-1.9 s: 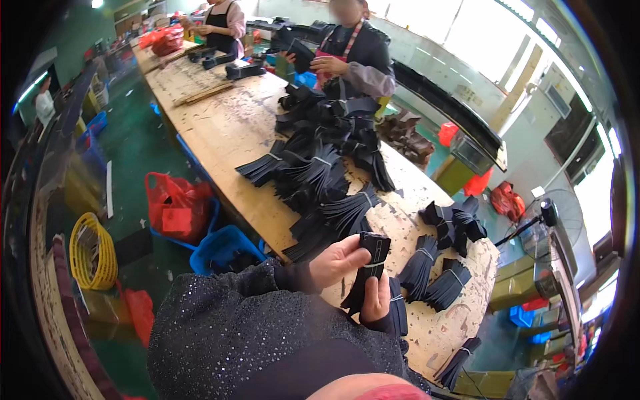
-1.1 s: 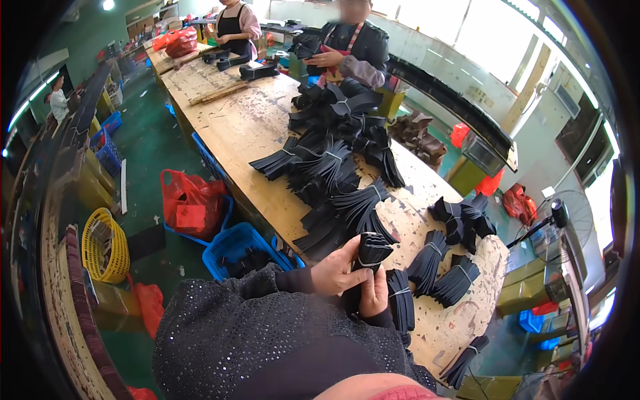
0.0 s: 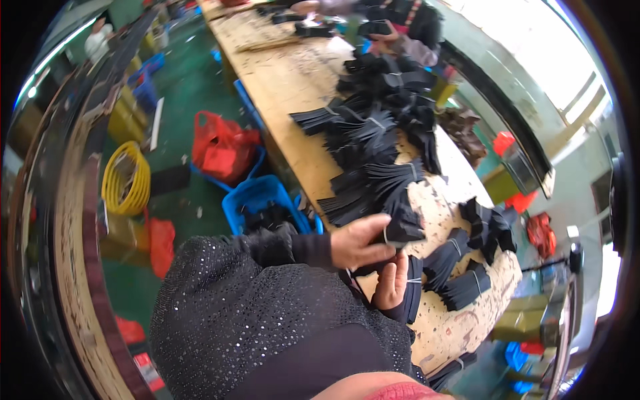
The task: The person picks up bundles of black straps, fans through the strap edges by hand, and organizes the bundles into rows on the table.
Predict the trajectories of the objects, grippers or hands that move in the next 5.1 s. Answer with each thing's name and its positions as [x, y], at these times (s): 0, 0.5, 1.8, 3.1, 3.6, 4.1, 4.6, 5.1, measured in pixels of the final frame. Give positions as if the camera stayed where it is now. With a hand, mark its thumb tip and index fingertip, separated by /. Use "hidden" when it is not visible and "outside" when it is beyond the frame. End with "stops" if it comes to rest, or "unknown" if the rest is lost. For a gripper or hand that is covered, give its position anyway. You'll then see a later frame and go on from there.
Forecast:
small banded bundle of black straps: [398, 232] [254, 87] [249, 67] [173, 193] [172, 167] [167, 166] [162, 104] [185, 75]
thick banded bundle of black straps: [412, 288] [412, 288] [412, 288] [230, 205] [182, 154] [205, 137] [198, 99] [226, 69]
left hand: [392, 252]/[401, 238] [255, 92]/[250, 87] [242, 67]/[242, 63] [173, 202]/[172, 196] [168, 175]/[168, 171] [164, 169]/[164, 169] [157, 105]/[158, 105] [175, 73]/[177, 71]
right hand: [391, 263]/[396, 241] [398, 225]/[398, 217] [353, 212]/[356, 209] [210, 216]/[236, 191] [168, 161]/[191, 138] [204, 135]/[207, 135] [198, 99]/[198, 104] [224, 67]/[236, 66]

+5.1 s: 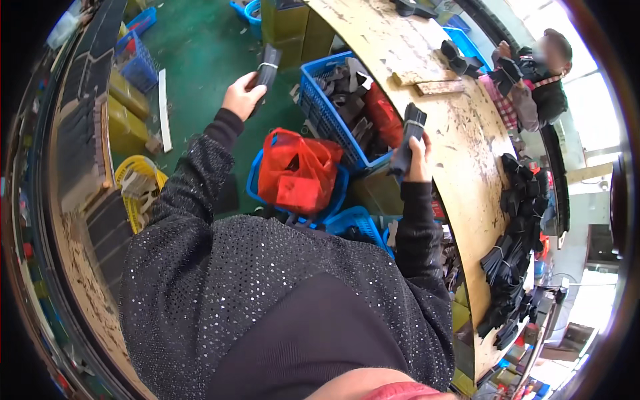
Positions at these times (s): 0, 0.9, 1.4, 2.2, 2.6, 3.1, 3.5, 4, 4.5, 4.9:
small banded bundle of black straps: [265, 75] [347, 1] outside stops
thick banded bundle of black straps: [409, 138] [383, 49] [381, 45] [369, 28] stops
banded bundle of black straps with white markings: [511, 302] [511, 302] [511, 302] [511, 302] [511, 302] [511, 302] [511, 302] [516, 318] [497, 348] [495, 342]
left hand: [264, 87]/[260, 75] outside [334, 7]/outside [309, 123]/[320, 111] [384, 232]/[401, 230] [403, 269]/[414, 268] [401, 317]/[408, 314] [407, 336]/[413, 333] [492, 361]/[499, 341] [493, 351]/[494, 340]
right hand: [413, 139]/[419, 132] [378, 52]/[398, 56] [375, 46]/[395, 52] [395, 190]/[399, 187] [437, 299]/[439, 298] [464, 337]/[470, 340] [518, 299]/[515, 301] [522, 311]/[519, 306] [490, 353]/[499, 339] [507, 341]/[508, 334]

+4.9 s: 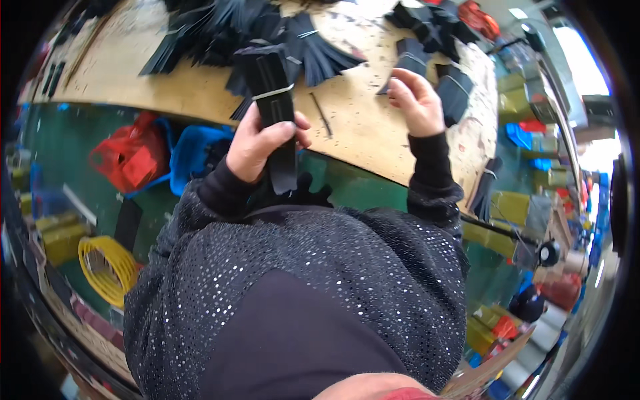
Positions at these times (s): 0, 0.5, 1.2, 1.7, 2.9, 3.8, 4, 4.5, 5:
banded bundle of black straps with white markings: [274, 105] [247, 134] [224, 152] [226, 162] [230, 175] [232, 182] [231, 183] [231, 176] [229, 175]
left hand: [288, 124]/[294, 102] [275, 175]/[251, 123] [259, 196]/[233, 144] [253, 194]/[235, 148] [214, 204]/[245, 161] [226, 222]/[242, 169] [228, 223]/[242, 171] [228, 214]/[242, 167] [233, 210]/[238, 165]
right hand: [391, 83]/[393, 73] [266, 168]/[257, 91] [239, 166]/[231, 153] [232, 146]/[228, 105] [248, 142]/[240, 108] [248, 154]/[245, 109] [243, 159]/[242, 115] [243, 148]/[243, 107] [244, 166]/[248, 134]

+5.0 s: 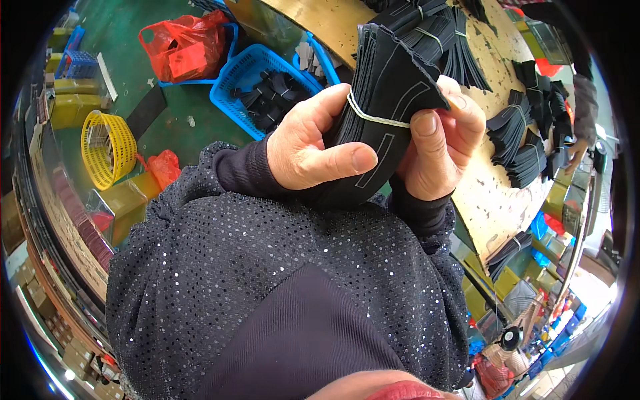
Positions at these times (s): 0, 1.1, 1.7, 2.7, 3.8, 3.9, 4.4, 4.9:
banded bundle of black straps with white markings: [381, 115] [369, 94] [346, 109] [370, 163] [375, 175] [375, 176] [365, 181] [370, 194]
left hand: [374, 158]/[382, 109] [366, 146]/[368, 73] [362, 129]/[374, 107] [365, 119]/[344, 106] [377, 133]/[352, 109] [375, 131]/[351, 107] [370, 138]/[351, 109] [370, 150]/[347, 121]
right hand: [417, 120]/[451, 96] [411, 143]/[429, 135] [419, 135]/[434, 106] [442, 142]/[444, 125] [456, 158]/[449, 137] [448, 156]/[441, 136] unknown

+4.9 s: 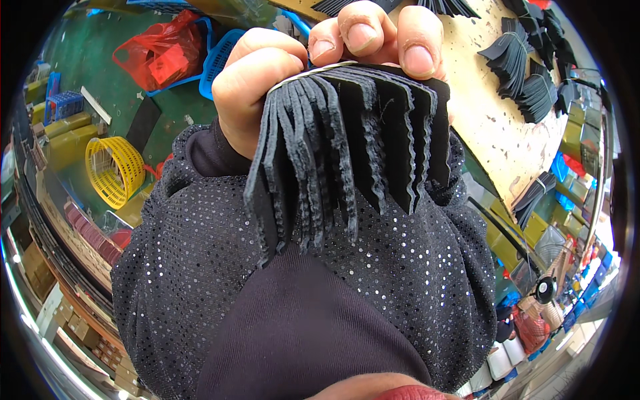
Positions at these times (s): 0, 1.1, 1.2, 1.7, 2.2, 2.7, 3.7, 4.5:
banded bundle of black straps with white markings: [342, 140] [342, 138] [343, 134] [332, 101] [332, 88] [329, 89] [343, 99] [352, 102]
left hand: [337, 90]/[292, 63] [341, 88]/[292, 61] [343, 91]/[294, 64] [326, 77]/[299, 39] [324, 73]/[295, 37] [327, 83]/[299, 37] [333, 80]/[292, 36] [337, 82]/[300, 40]
right hand: [438, 89]/[426, 72] [370, 82]/[368, 74] [410, 76]/[407, 68] [430, 76]/[410, 32] [366, 166]/outside [384, 178]/[369, 5] [394, 182]/[379, 14] unknown

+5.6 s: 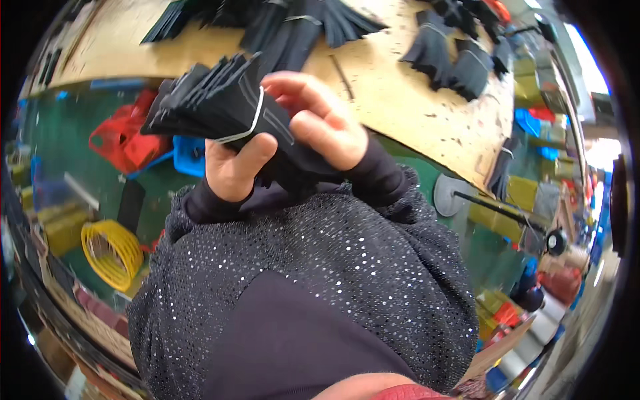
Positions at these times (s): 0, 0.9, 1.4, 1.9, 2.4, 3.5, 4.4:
banded bundle of black straps with white markings: [245, 115] [353, 70] [371, 53] [424, 78] [433, 93] [471, 157] [478, 163]
wide banded bundle of black straps: [470, 69] [470, 69] [462, 72] [503, 131] [502, 144] [488, 126] [498, 135]
left hand: [267, 141]/[269, 111] [354, 75]/[365, 69] [373, 53]/[379, 52] [425, 81]/[428, 80] [435, 93]/[435, 87] [460, 164]/[473, 129] [460, 163]/[474, 133]
right hand: [287, 126]/[272, 79] [391, 90]/[407, 66] [456, 56]/[487, 73] [493, 140]/[524, 123] [490, 156]/[522, 135] [483, 144]/[503, 131] [476, 147]/[513, 138]

